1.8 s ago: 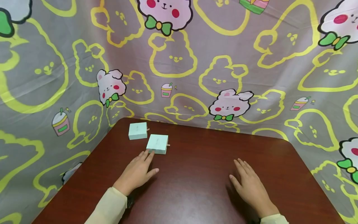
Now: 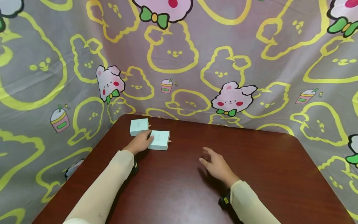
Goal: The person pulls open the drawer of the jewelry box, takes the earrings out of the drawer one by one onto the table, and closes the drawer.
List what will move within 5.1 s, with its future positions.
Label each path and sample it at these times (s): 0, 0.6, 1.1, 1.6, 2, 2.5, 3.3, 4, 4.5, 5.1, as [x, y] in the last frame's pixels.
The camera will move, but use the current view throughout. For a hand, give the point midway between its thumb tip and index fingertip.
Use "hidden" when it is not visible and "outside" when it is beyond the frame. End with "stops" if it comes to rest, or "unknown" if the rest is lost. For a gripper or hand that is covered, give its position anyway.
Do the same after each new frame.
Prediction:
mint green jewelry box with sliding drawer: [159, 140] [159, 139] [160, 140] [162, 142] [165, 146] [171, 150] [177, 155] [182, 158] [185, 162] [191, 164]
left hand: [152, 134] [154, 131] [154, 133] [157, 135] [160, 138] [165, 142] [172, 146] [175, 150] [178, 154] [184, 157]
right hand: [201, 154] [194, 153] [188, 151] [187, 153] [187, 153] [186, 154] [187, 153] [191, 157] [194, 161] [201, 164]

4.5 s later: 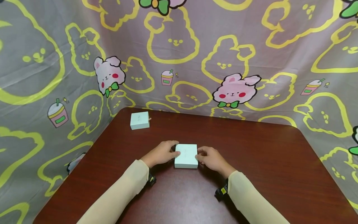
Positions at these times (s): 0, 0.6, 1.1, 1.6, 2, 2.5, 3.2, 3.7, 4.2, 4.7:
mint green jewelry box with sliding drawer: [186, 156] [193, 158] [199, 162] [207, 164] [213, 167] [219, 170] [224, 173] stops
left hand: [179, 148] [186, 151] [192, 155] [200, 158] [205, 160] [211, 164] [216, 167] [215, 170] stops
right hand: [196, 155] [202, 158] [209, 160] [217, 163] [222, 164] [228, 169] [233, 172] [235, 170] [237, 174] [237, 174]

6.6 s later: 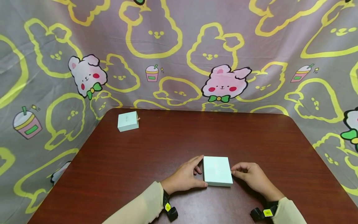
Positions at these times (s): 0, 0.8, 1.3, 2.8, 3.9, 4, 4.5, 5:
right hand: [231, 173] [231, 173] [232, 173] [234, 173] [238, 173] [239, 173] [241, 173] [242, 173]

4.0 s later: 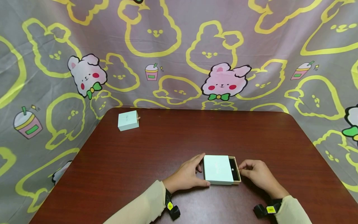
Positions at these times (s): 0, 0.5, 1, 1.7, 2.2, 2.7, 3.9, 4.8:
right hand: [239, 171] [241, 171] [243, 171] [244, 171] [246, 172] [248, 172] stops

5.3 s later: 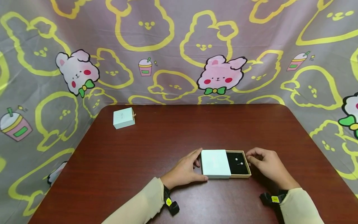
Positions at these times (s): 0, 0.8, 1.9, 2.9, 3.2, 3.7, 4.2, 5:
right hand: [247, 158] [241, 164] [241, 164] [242, 161] [243, 161] [242, 161] [243, 161] [249, 159]

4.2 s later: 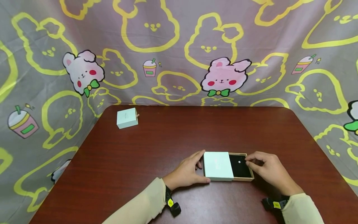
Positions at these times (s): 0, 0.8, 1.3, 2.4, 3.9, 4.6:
right hand: [246, 163] [252, 162] [255, 161] [260, 161] [264, 169] [265, 170]

